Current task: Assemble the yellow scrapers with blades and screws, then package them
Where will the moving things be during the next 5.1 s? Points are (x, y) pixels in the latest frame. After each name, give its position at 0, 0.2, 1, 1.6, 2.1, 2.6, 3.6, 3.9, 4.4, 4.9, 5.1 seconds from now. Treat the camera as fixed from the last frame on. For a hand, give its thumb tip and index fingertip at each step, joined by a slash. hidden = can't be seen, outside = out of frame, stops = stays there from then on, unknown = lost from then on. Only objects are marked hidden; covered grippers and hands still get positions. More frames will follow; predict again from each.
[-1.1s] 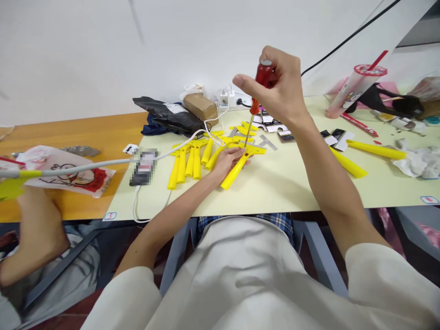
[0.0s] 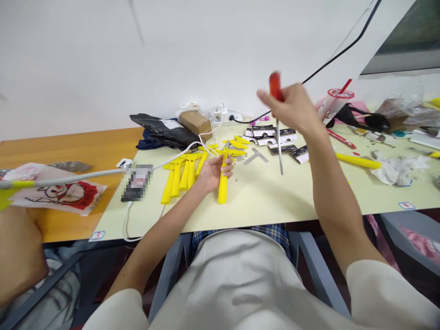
red-handled screwdriver: (278, 120) (265, 155) (266, 168) stops
yellow scraper: (223, 178) (223, 178) (232, 177) (232, 178) (232, 178) (233, 181) (235, 170) (233, 169) (237, 173) stops
left hand: (225, 157)/(227, 154) (223, 158)/(224, 156) (231, 160)/(231, 158) (231, 161)/(236, 153) (231, 160)/(233, 155) (234, 162)/(232, 160) (238, 147)/(241, 149) (236, 145)/(239, 149) (244, 151)/(239, 154) (242, 158)/(236, 157) (242, 159)/(236, 158)
right hand: (261, 80)/(284, 103) (245, 138)/(259, 144) unknown

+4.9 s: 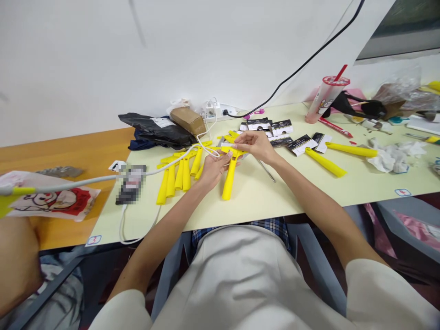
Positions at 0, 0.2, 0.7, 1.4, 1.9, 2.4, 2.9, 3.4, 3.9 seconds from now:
red-handled screwdriver: (260, 162) (260, 162) (260, 162) (260, 162) (257, 156) (257, 117) (217, 103) (226, 108) (222, 115)
right hand: (232, 147)/(236, 144) (232, 147)/(236, 144) (231, 149)/(233, 149) (230, 150)/(231, 152) (247, 151)/(252, 146) (252, 109)/(256, 84) (219, 107)/(212, 73) (228, 109)/(215, 80) (218, 117)/(208, 86)

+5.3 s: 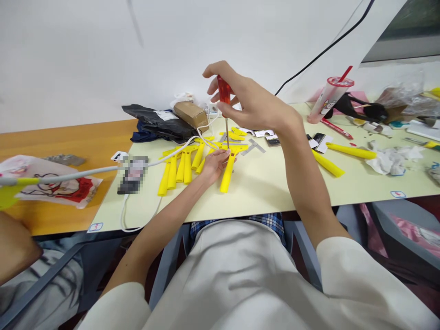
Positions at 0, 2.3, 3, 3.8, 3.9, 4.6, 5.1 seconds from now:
red-handled screwdriver: (226, 112) (229, 114) (231, 114) (230, 115) (228, 116) (230, 114) (271, 84)
yellow scraper: (229, 168) (228, 167) (228, 167) (228, 166) (227, 167) (227, 168) (215, 158)
left hand: (231, 151)/(228, 152) (230, 151)/(226, 153) (231, 151)/(225, 153) (231, 151)/(225, 153) (231, 151)/(225, 154) (231, 152)/(225, 153) (216, 140)/(213, 142)
right hand: (214, 111)/(204, 91) (222, 113)/(207, 83) (225, 115)/(213, 87) (226, 114)/(218, 95) (220, 118)/(217, 96) (214, 113)/(220, 92) (247, 73)/(256, 52)

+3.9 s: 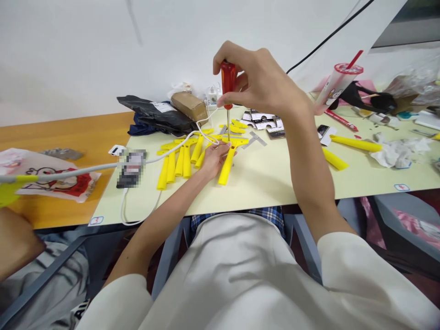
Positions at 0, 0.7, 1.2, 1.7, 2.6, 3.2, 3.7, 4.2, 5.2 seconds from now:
red-handled screwdriver: (228, 104) (229, 101) (276, 65) (238, 154) (247, 137) (251, 129) (250, 128) (247, 124) (219, 105)
yellow scraper: (228, 160) (228, 161) (215, 150) (217, 149) (214, 154) (217, 155) (217, 155) (216, 155) (215, 148)
left hand: (232, 143)/(225, 146) (231, 144)/(225, 146) (216, 132)/(212, 134) (216, 132)/(210, 134) (216, 134)/(210, 136) (223, 135)/(215, 135) (224, 135)/(216, 133) (224, 134)/(215, 128) (220, 135)/(217, 118)
right hand: (219, 105)/(215, 81) (212, 101)/(219, 76) (249, 51)/(260, 25) (236, 165)/(234, 162) (232, 144)/(231, 143) (230, 137)/(235, 135) (229, 138)/(233, 134) (229, 133)/(232, 128) (213, 116)/(219, 115)

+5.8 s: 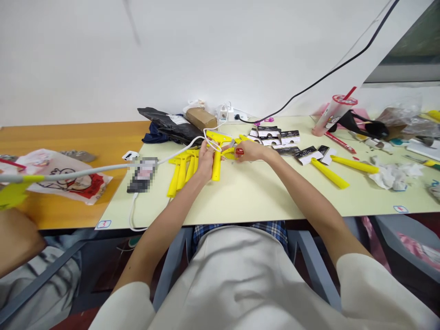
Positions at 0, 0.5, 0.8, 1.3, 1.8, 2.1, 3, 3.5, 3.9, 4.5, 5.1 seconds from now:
red-handled screwdriver: (243, 152) (240, 153) (253, 133) (240, 138) (240, 140) (240, 141) (238, 152) (249, 135) (238, 144) (240, 144) (266, 119)
yellow scraper: (217, 158) (218, 158) (223, 162) (229, 168) (228, 173) (227, 174) (217, 164) (221, 167) (228, 174) stops
thin metal blade: hidden hidden (232, 142) (238, 148) (244, 154) (242, 156) (236, 149) (232, 146) (245, 157) stops
left hand: (221, 142)/(214, 135) (224, 142)/(217, 137) (230, 150)/(226, 145) (236, 155)/(234, 149) (237, 154)/(231, 155) (238, 156)/(230, 157) (222, 141)/(214, 146) (229, 147)/(221, 149) (240, 159)/(233, 155) (239, 159)/(232, 157) (237, 156)/(235, 158)
right hand: (239, 162)/(240, 159) (234, 161)/(237, 160) (243, 138)/(243, 139) (234, 147)/(232, 147) (238, 149)/(237, 149) (236, 149)/(237, 149) (236, 162)/(235, 161) (244, 143)/(249, 143) (236, 152)/(238, 152) (237, 154)/(238, 152) (240, 94)/(253, 117)

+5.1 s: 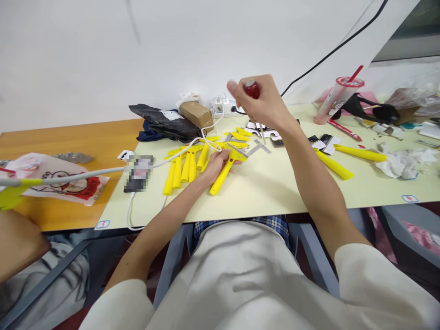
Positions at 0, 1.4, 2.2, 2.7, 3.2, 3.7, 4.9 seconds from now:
red-handled screwdriver: (257, 108) (237, 140) (248, 144) (246, 146) (247, 145) (255, 138) (254, 123)
yellow scraper: (224, 171) (228, 167) (231, 170) (227, 173) (224, 170) (227, 155) (228, 163)
thin metal blade: (239, 150) hidden hidden hidden hidden hidden (248, 145)
left hand: (233, 150)/(231, 152) (231, 145)/(226, 147) (235, 151)/(230, 150) (235, 150)/(229, 150) (235, 146)/(229, 150) (246, 135)/(238, 136) (240, 139)/(234, 144)
right hand: (226, 81)/(244, 106) (235, 145)/(233, 148) (241, 146)/(236, 144) (236, 149)/(234, 150) (237, 146)/(234, 147) (248, 137)/(241, 136) (241, 138)/(242, 136)

